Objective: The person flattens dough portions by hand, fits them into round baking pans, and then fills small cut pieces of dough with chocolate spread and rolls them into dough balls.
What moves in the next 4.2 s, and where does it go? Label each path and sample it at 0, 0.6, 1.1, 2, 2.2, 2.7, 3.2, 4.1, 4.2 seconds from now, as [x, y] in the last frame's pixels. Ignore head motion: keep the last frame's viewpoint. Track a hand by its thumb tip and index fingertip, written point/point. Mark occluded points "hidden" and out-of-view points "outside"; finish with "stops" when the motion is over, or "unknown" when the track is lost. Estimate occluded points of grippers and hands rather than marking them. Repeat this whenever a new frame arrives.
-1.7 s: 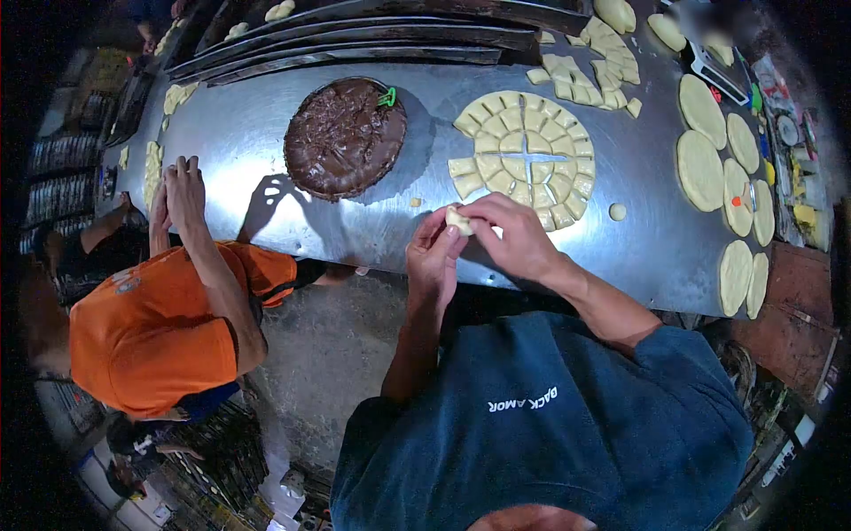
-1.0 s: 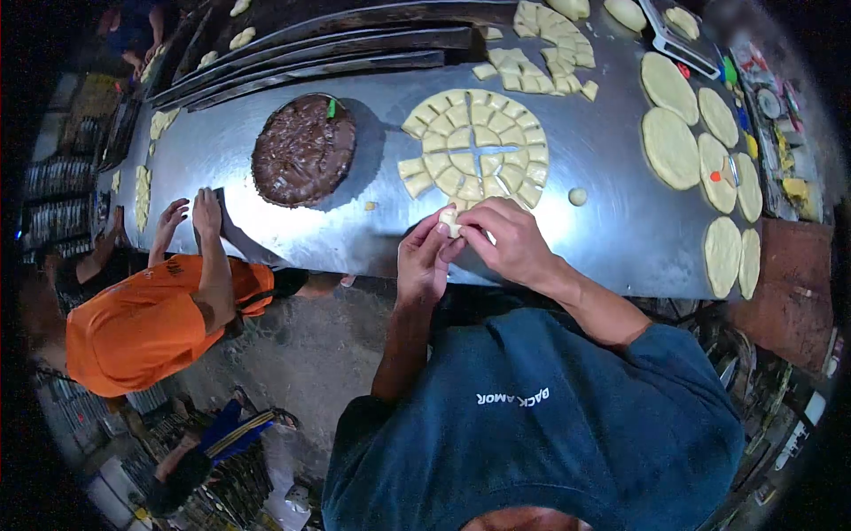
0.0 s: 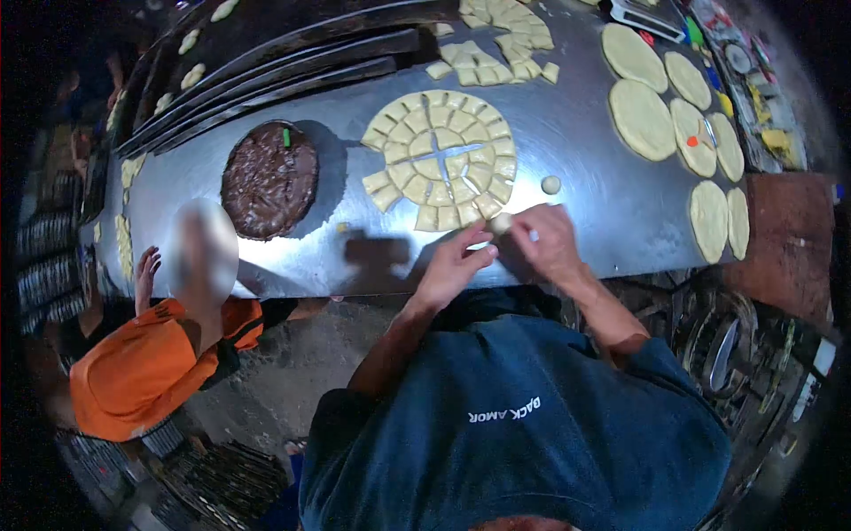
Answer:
chocolate-filled dough piece: [501, 224] hidden hidden [544, 166] stops
small cut dough piece: [427, 218] [416, 231] [414, 234] [445, 252] [497, 213] [443, 221] [261, 204] [289, 267] [305, 273]
left hand: [483, 247]/[480, 227] [413, 234]/[401, 230] [406, 242]/[396, 233] [435, 240]/[430, 230] [487, 223]/[483, 212] [429, 229]/[432, 207] [345, 276]/[334, 260] [306, 280]/[308, 266] [309, 283]/[310, 270]
right hand: [518, 225]/[522, 220] [587, 233]/[587, 229] [589, 199]/[590, 197] [544, 170]/[545, 155] [512, 206]/[505, 188] [451, 210]/[437, 185] [282, 197]/[257, 192] [298, 255]/[279, 256] [310, 250]/[298, 254]

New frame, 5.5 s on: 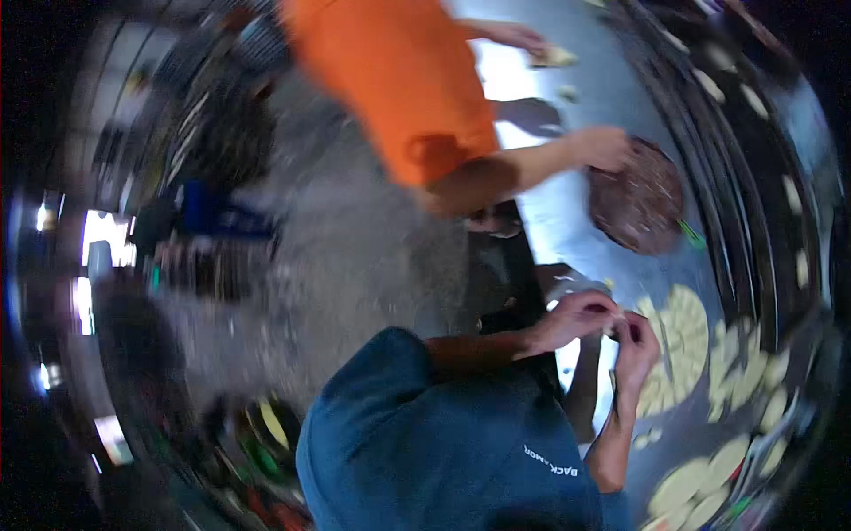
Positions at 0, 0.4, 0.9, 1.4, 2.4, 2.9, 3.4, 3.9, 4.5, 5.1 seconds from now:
small cut dough piece: [613, 325] [583, 344] [589, 345] [617, 322] [611, 457] [616, 461] [621, 464] [625, 467] [640, 451] [640, 451]
small cut dough piece: hidden hidden hidden hidden [623, 384] [621, 370] [609, 350] [603, 354] [629, 420] [643, 249]
left hand: [608, 321]/[612, 313] [578, 343]/[582, 337] [585, 349]/[593, 337] [617, 321]/[629, 313] [616, 393]/[625, 384] [620, 373]/[621, 363] [612, 348]/[618, 336] [611, 353]/[612, 337] [633, 414]/[639, 405] [605, 315]/[616, 291]
right hand: [620, 322]/[624, 309] [586, 357]/[591, 338] [592, 368]/[598, 355] [628, 343]/[634, 333] [597, 475]/[605, 471] [634, 464]/[635, 464] [614, 472]/[616, 473] [627, 472]/[637, 473] [632, 429]/[635, 420] [643, 256]/[660, 236]

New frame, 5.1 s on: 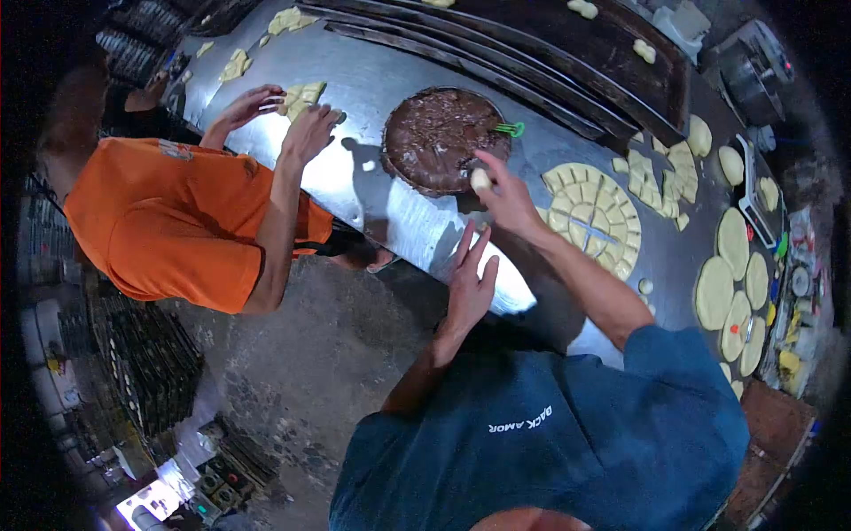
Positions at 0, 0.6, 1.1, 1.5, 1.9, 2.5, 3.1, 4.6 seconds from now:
small cut dough piece: [480, 179] [436, 180] [492, 264] [585, 309] [563, 310] [569, 299] [649, 354] [661, 296]
left hand: [494, 259]/[486, 233] [417, 251]/[416, 238] [476, 272]/[479, 260] [577, 319]/[576, 305] [557, 298]/[562, 290] [571, 303]/[579, 295] [581, 294]/[574, 280] [653, 300]/[671, 276]
right hand: [485, 185]/[485, 156] [443, 184]/[427, 172] [506, 256]/[487, 246] [597, 322]/[605, 297] [581, 305]/[578, 295] [586, 309]/[593, 308] [653, 363]/[653, 361] [666, 302]/[677, 288]

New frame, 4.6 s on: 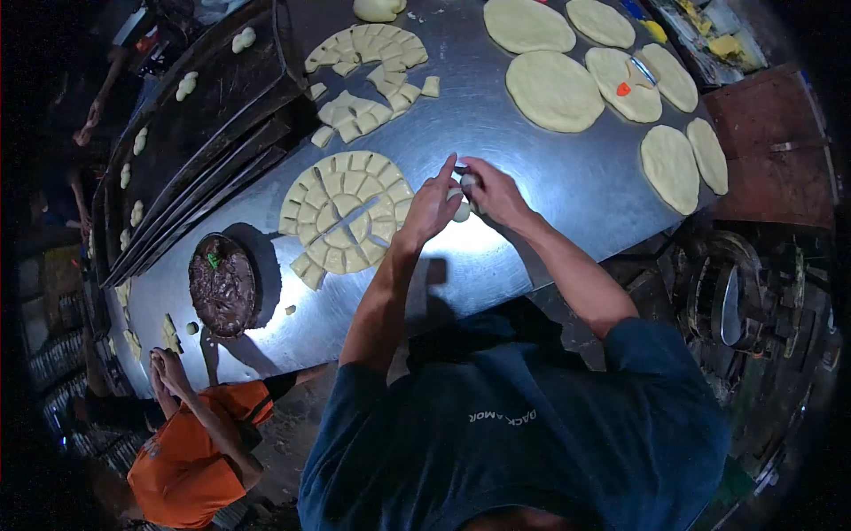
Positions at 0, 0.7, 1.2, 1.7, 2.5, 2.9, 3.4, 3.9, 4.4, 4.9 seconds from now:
small round dough ball: [460, 211] hidden hidden [459, 229] [241, 101] stops
chocolate-filled dough piece: [453, 194] hidden hidden [445, 214] [240, 90] stops
small cut dough piece: hidden hidden hidden [472, 228] [254, 90] stops
small cut dough piece: [469, 182] hidden hidden [459, 206] [251, 80] stops
small cut dough piece: hidden [386, 273] [379, 283] [321, 330] [285, 355] [372, 295] [267, 317] [227, 315] [253, 354] [300, 343]
left hand: [460, 199]/[452, 157] [452, 233]/[433, 191] [384, 282]/[372, 277] [324, 329]/[319, 319] [282, 352]/[283, 345] [358, 291]/[355, 277] [320, 343]/[294, 331] [285, 385]/[278, 376] [267, 359]/[266, 347] [310, 345]/[304, 334]
right hand: [474, 185]/[472, 158] [479, 223]/[481, 177] [481, 247]/[477, 236] [437, 225]/[432, 212] [194, 190]/[190, 168] [382, 289]/[377, 281] [271, 314]/[260, 292] [238, 303]/[229, 310] [259, 345]/[247, 348] [316, 337]/[297, 324]

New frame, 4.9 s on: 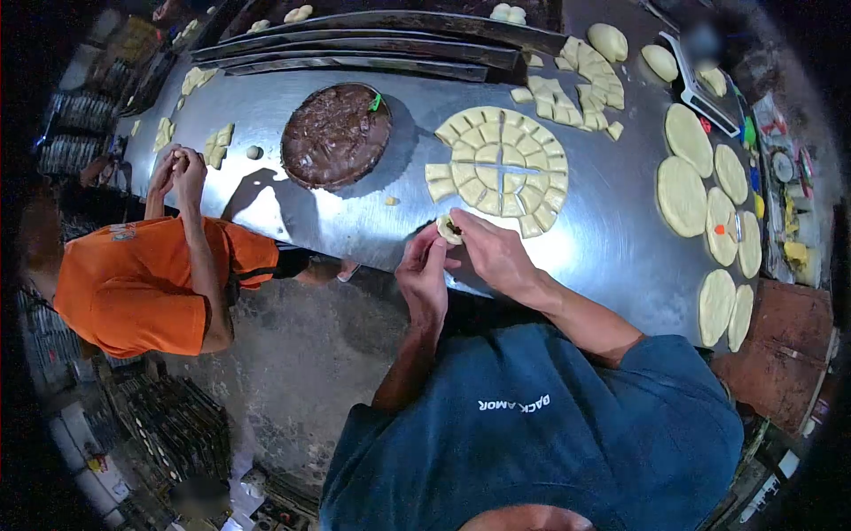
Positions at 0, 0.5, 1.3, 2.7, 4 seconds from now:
small cut dough piece: [451, 228] [408, 224] [531, 241] hidden [593, 226]
small cut dough piece: hidden hidden hidden [486, 243] [501, 234]
left hand: [439, 239]/[437, 226] [402, 225]/[397, 217] [531, 245]/[534, 231] [482, 247]/[484, 228] [487, 225]/[490, 215]
right hand: [465, 235]/[454, 210] [412, 225]/[411, 208] [543, 242]/[548, 239] [608, 236]/[608, 236] [513, 234]/[506, 220]

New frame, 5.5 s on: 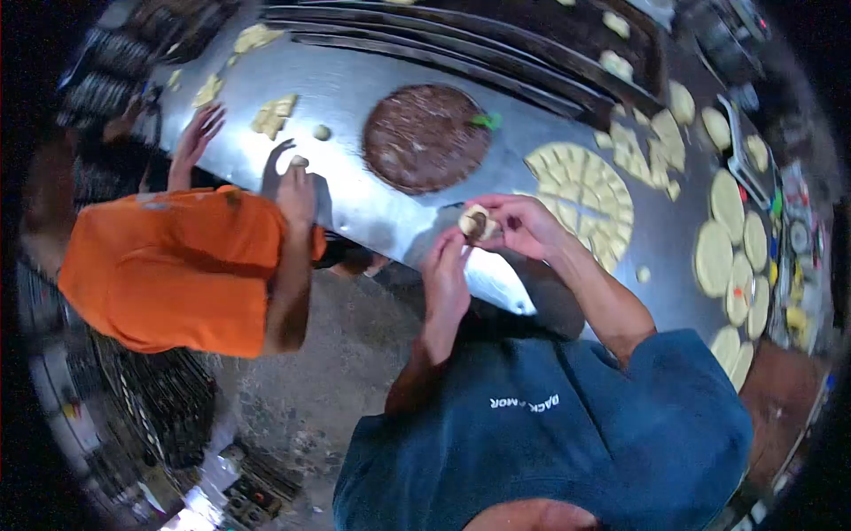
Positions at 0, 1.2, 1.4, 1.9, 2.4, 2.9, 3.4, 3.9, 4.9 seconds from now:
small cut dough piece: [477, 223] [439, 244] [435, 252] [514, 301] [529, 304] [477, 254] [619, 299] [653, 310] hidden
small cut dough piece: hidden hidden hidden hidden hidden hidden hidden [565, 316] [575, 282]
left hand: [457, 238]/[462, 228] [438, 251]/[442, 234] [430, 252]/[441, 236] [515, 301]/[520, 280] [528, 304]/[529, 284] [470, 260]/[473, 239] [555, 302]/[555, 283] [575, 307]/[569, 295] [571, 282]/[571, 271]
right hand: [492, 216]/[470, 205] [447, 255]/[446, 244] [440, 247]/[440, 240] [525, 308]/[525, 300] [540, 314]/[543, 306] [488, 264]/[488, 256] [607, 292]/[613, 294] [653, 321]/[655, 314] [661, 299]/[664, 297]

